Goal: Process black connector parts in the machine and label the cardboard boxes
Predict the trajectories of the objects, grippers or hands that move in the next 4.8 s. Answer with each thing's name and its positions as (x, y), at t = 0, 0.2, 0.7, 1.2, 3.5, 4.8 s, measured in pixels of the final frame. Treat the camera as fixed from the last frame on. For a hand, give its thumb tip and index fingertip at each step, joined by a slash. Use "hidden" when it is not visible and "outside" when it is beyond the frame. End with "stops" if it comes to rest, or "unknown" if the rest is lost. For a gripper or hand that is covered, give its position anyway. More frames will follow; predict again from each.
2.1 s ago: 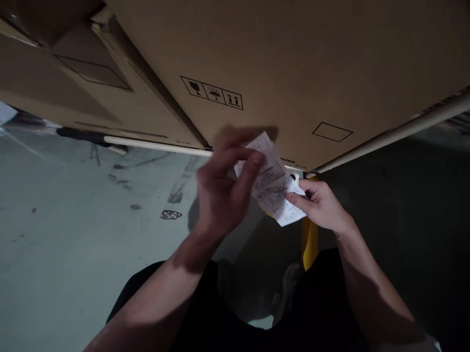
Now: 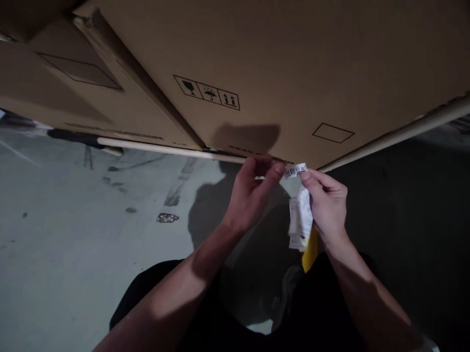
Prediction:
bunch of white and yellow label sheets: (300, 217) (303, 223) (316, 187) (312, 171) (281, 300) hidden
small white label with Chinese characters: (295, 170) (298, 168) (307, 137) (304, 131) hidden hidden
left hand: (285, 165)/(281, 168) (300, 171)/(292, 171) (308, 134)/(301, 137) (307, 132)/(299, 135) unknown
right hand: (301, 175)/(296, 172) (304, 173)/(297, 168) (311, 157)/(309, 160) (313, 141)/(311, 148) (272, 275)/(277, 279) unknown

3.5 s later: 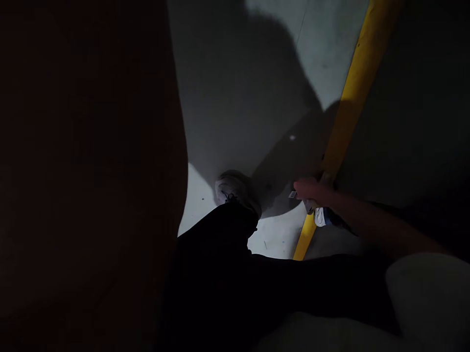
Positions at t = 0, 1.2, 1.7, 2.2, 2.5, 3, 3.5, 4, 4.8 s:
bunch of white and yellow label sheets: (303, 199) hidden (289, 206) (292, 163) outside hidden hidden hidden hidden

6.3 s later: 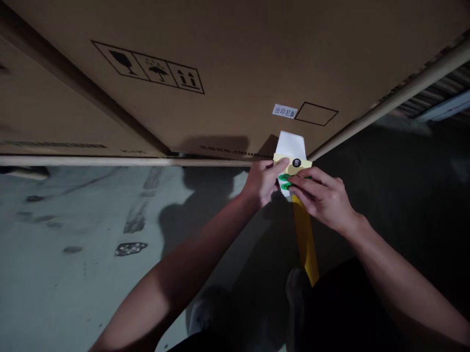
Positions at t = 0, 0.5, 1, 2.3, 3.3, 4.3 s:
bunch of white and yellow label sheets: (291, 162) (286, 163) (290, 186) stops
green oval RoHS sticker: (286, 178) (287, 143) (288, 98) (283, 102) stops
left hand: (295, 159)/(292, 166) (289, 172)/(287, 168) (287, 185)/(290, 180) stops
right hand: (294, 189)/(287, 181) (293, 191)/(287, 188) (293, 97)/(293, 103) (289, 102)/(287, 105) (285, 102)/(288, 105) (290, 101)/(290, 104)

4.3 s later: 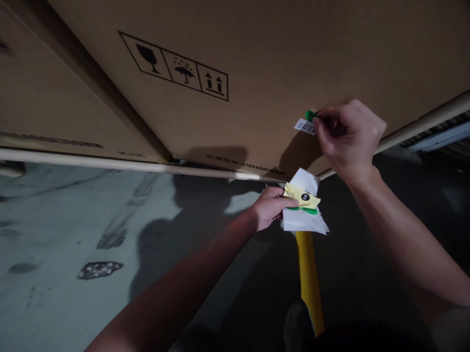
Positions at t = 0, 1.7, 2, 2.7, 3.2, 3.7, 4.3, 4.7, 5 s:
bunch of white and yellow label sheets: (303, 202) (314, 196) (315, 203) (325, 206) (321, 196) (315, 188) (317, 191) (312, 198) (306, 204)
white rectangular printed information label: hidden hidden hidden (325, 215) (322, 207) (316, 200) (318, 203) (313, 208) (317, 214)
left hand: (302, 204)/(304, 199) (316, 200)/(311, 188) (320, 201)/(314, 191) (304, 206)/(319, 197) (313, 195)/(312, 174) (313, 186)/(307, 184) (316, 191)/(312, 186) (308, 194)/(308, 190) (298, 197)/(298, 197)

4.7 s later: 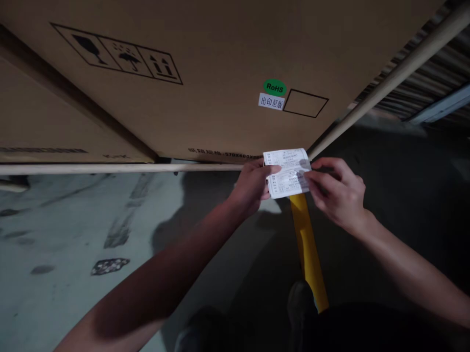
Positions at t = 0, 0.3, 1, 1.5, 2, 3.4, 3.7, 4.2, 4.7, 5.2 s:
bunch of white and yellow label sheets: (286, 173) (284, 181) (291, 179) (291, 149) (288, 147) (292, 137) (289, 140) (288, 139) (286, 140) (277, 154)
white rectangular printed information label: (289, 183) (287, 186) (325, 123) (311, 106) (310, 107) (312, 101) (313, 102) (312, 103) (317, 107) (307, 109)
left hand: (282, 170)/(284, 167) (276, 176)/(275, 175) (284, 181)/(287, 148) (292, 149)/(291, 123) (289, 146)/(284, 118) (289, 131)/(285, 96) (291, 132)/(285, 96) (280, 132)/(278, 100) (283, 130)/(284, 99) (267, 150)/(272, 118)
right hand: (309, 179)/(305, 176) (299, 196)/(294, 195) (333, 122)/(354, 112) (320, 110)/(337, 98) (315, 112)/(335, 101) (347, 97)/(358, 95) (315, 103)/(318, 128) (321, 110)/(318, 129) (330, 110)/(329, 128) (317, 121)/(315, 126)

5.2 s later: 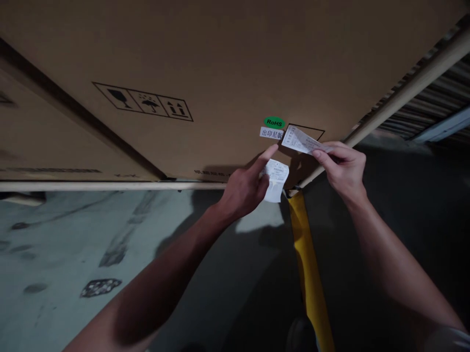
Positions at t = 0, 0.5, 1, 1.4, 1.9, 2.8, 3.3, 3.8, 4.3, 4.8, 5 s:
bunch of white and yellow label sheets: (275, 180) (283, 174) (284, 175) (285, 171) (290, 166) (285, 164) (282, 170) (269, 193) (262, 196) (263, 194) (267, 191)
left hand: (265, 177)/(271, 147) (275, 169)/(281, 143) (278, 170)/(281, 143) (284, 164)/(283, 139) (297, 162)/(289, 129) (280, 163)/(283, 136) (275, 173)/(277, 147) (261, 188)/(267, 169) (256, 191)/(260, 172) (258, 187)/(258, 168) (259, 185)/(258, 163)
right hand: (313, 151)/(311, 154) (313, 148)/(311, 151) (313, 148)/(311, 151) (313, 148)/(311, 152) (318, 135)/(322, 160) (316, 146)/(318, 166) (282, 177)/(277, 180) (337, 169)/(336, 172) (316, 171)/(314, 173) (302, 132)/(304, 140) (328, 133)/(327, 132)

